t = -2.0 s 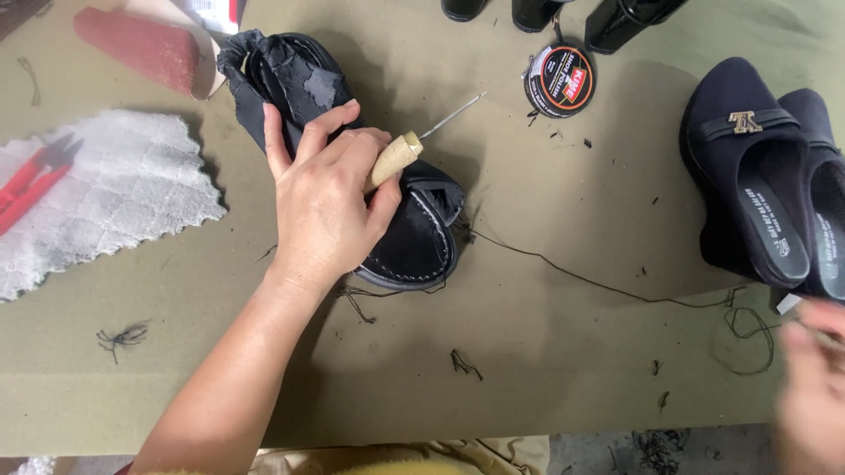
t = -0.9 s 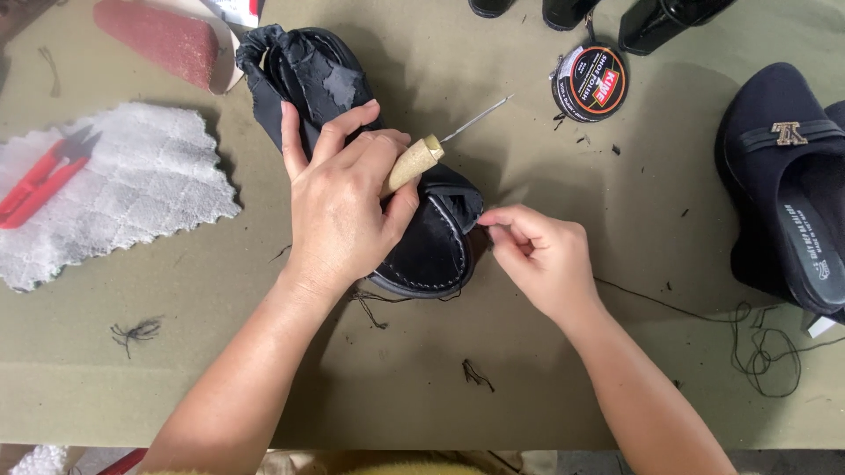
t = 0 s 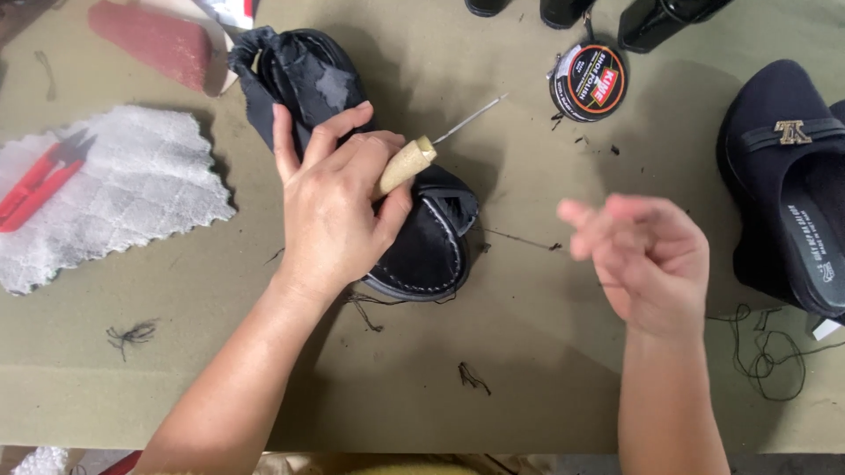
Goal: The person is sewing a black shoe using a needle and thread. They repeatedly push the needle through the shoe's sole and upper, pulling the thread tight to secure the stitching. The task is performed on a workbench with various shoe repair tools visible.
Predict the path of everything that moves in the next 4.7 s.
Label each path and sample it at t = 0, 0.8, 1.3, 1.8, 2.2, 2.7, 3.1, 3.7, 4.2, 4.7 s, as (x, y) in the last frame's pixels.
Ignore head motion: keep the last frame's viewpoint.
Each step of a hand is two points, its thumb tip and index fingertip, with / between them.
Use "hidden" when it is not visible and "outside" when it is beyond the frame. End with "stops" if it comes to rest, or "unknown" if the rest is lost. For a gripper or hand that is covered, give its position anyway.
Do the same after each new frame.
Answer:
worn black sandal: (370, 164) (391, 173) (387, 171) (385, 171) (398, 176) (398, 176) (392, 167) (407, 181) (394, 177) (388, 172)
wooden-handled sewing awl: (415, 156) (453, 251) (457, 237) (445, 231) (400, 219) (402, 219) (297, 225) (286, 206) (314, 237) (338, 250)
long black thread: (552, 247) (683, 244) (685, 256) (691, 258) (701, 270) (691, 269) (698, 293) (657, 331) (652, 328) (646, 326)
left hand: (394, 175)/(396, 164) (463, 275)/(440, 265) (439, 264)/(419, 273) (419, 266)/(416, 263) (409, 266)/(401, 279) (423, 267)/(427, 279) (361, 255)/(351, 259) (349, 237)/(339, 252) (371, 265)/(359, 269) (379, 272)/(338, 293)
right hand: (604, 250)/(616, 205) (484, 274)/(497, 213) (514, 251)/(517, 261) (527, 245)/(528, 250) (528, 262)/(548, 281) (495, 292)/(522, 303) (503, 317)/(522, 338) (455, 389)/(471, 399) (431, 329)/(471, 373) (434, 332)/(463, 361)

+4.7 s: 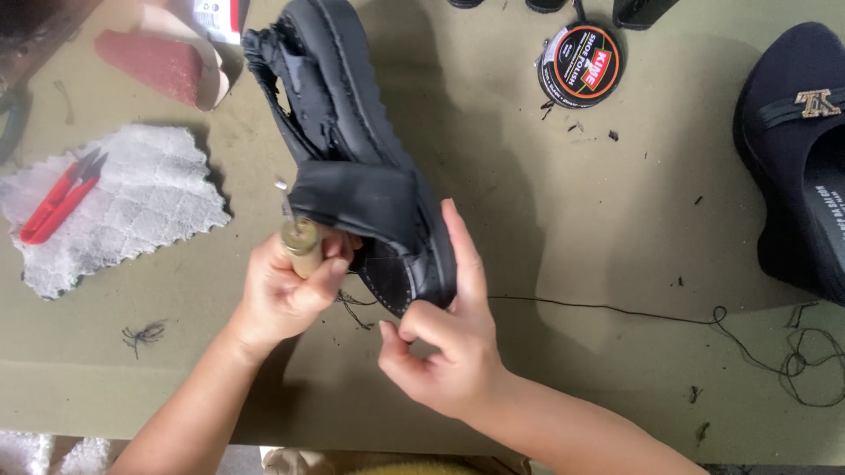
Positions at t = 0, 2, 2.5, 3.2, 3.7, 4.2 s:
worn black sandal: (354, 164) (373, 150) (373, 150) (373, 150) (378, 147) (365, 148)
wooden-handled sewing awl: (301, 240) (69, 139) (74, 142) (75, 143) (142, 140) (330, 221)
long black thread: (614, 310) (578, 214) (537, 210) (544, 220) (595, 237) (604, 230)
left hand: (343, 261)/(303, 282) (132, 170)/(111, 127) (127, 170)/(114, 139) (120, 169)/(121, 135) (190, 174)/(197, 148) (336, 236)/(341, 201)
right hand: (395, 319)/(422, 348) outside unknown

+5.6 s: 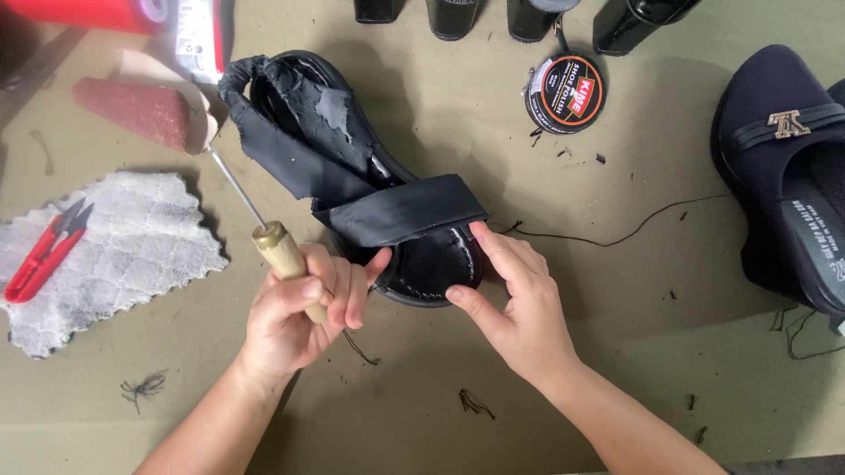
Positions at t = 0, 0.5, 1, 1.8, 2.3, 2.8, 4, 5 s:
worn black sandal: (359, 182) (355, 191) (330, 211) (315, 231) (315, 231) (315, 231) (319, 214) (320, 225)
wooden-handled sewing awl: (277, 245) (275, 239) (217, 245) (119, 224) (115, 224) (85, 223) (357, 301) (372, 306)
long black thread: (605, 243) (599, 249) (603, 243) (593, 236) (603, 240) (588, 268) (577, 264) (577, 264)
left hand: (324, 285)/(318, 304) (307, 281)/(308, 299) (254, 290)/(259, 302) (163, 249)/(175, 258) (151, 245)/(172, 256) (130, 245)/(149, 246) (359, 318)/(348, 272) (366, 325)/(340, 284)
right hand: (455, 290)/(475, 228) (447, 295)/(471, 224) (433, 297)/(451, 220) (793, 282)/(817, 175) unknown

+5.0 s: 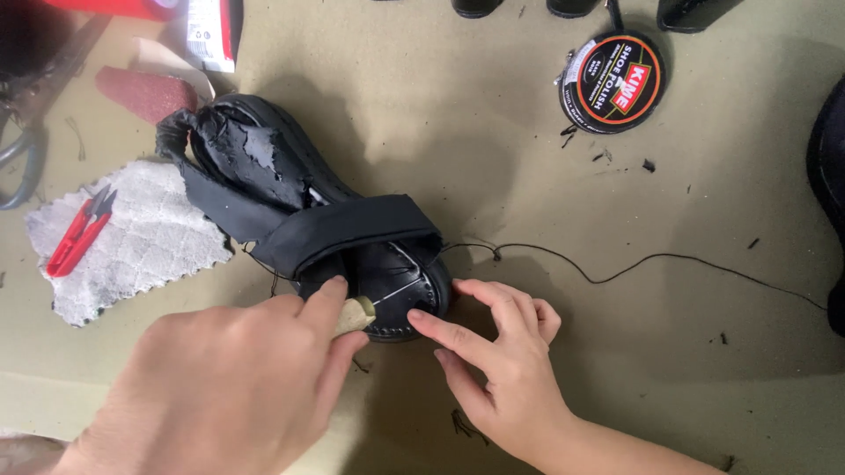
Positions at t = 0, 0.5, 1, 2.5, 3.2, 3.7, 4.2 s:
worn black sandal: (312, 222) (313, 219) (315, 215) (314, 214) (340, 262) (354, 267) (358, 261)
wooden-handled sewing awl: (354, 314) (364, 315) (371, 317) (364, 329) (346, 407) (388, 393) (379, 396)
left hand: (344, 336)/(322, 289) (362, 336)/(334, 284) (374, 327)/(342, 277) (365, 341)/(347, 288) (350, 423)/(332, 400) (391, 422)/(364, 364) (380, 415)/(362, 374)
right hand: (451, 339)/(414, 320) (461, 334)/(425, 317) (465, 329)/(433, 311) (480, 328)/(435, 307) (438, 398)/(472, 376) (492, 404)/(487, 365) (508, 385)/(495, 356)

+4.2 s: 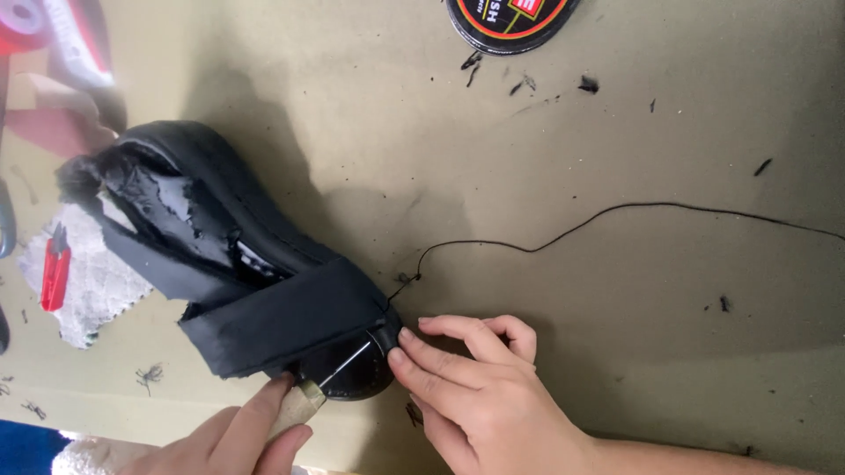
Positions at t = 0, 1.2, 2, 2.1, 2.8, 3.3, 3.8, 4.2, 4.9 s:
worn black sandal: (244, 267) (222, 277) (113, 344) (117, 338) (93, 341) (105, 333) (57, 347) (35, 359) (24, 367)
wooden-handled sewing awl: (301, 401) (311, 367) (229, 433) (229, 428) (213, 405) (231, 387) (183, 397) (156, 411) (141, 426)
long black thread: (568, 234) (568, 234) (527, 209) (527, 235) (602, 302) (453, 220) (555, 289) (552, 294) (579, 300)
left hand: (301, 421)/(281, 380) (306, 393)/(299, 355) (214, 466)/(240, 443) (212, 454)/(242, 435) (203, 426)/(231, 436) (224, 401)/(237, 395) (171, 413)/(184, 404) (141, 431)/(150, 422) (117, 448)/(132, 436)
right hand: (411, 390)/(387, 361) (436, 284)/(446, 200) (533, 255)/(530, 243) (534, 252)/(545, 155) (673, 394)/(715, 439) (534, 203)/(555, 266) (354, 258)/(340, 244) (332, 274)/(319, 248) (350, 275)/(339, 249)

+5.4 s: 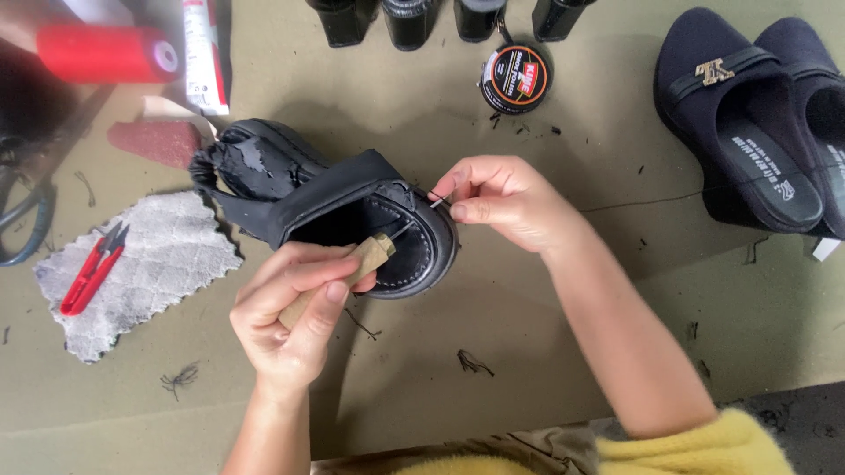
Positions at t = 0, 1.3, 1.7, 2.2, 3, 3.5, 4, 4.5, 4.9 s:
worn black sandal: (325, 201) (329, 168) (322, 166) (321, 170) (321, 173) (320, 176) (332, 172) (350, 172) (343, 173)
wooden-handled sewing awl: (374, 252) (374, 246) (381, 250) (378, 260) (382, 267) (378, 274) (380, 281) (362, 312) (362, 308)
left hand: (345, 279)/(357, 269) (343, 260)/(360, 244) (352, 276)/(371, 241) (342, 273)/(386, 252) (349, 295)/(384, 260) (359, 311)/(366, 265) (368, 323)/(363, 272) (343, 344)/(354, 301) (351, 341)/(349, 296)
right hand: (448, 213)/(437, 196) (382, 233)/(426, 164) (408, 210)/(424, 164) (409, 213)/(423, 171) (414, 211)/(425, 168) (415, 207)/(425, 162) (420, 198)/(434, 160) (441, 184)/(447, 190) (412, 226)/(380, 187)

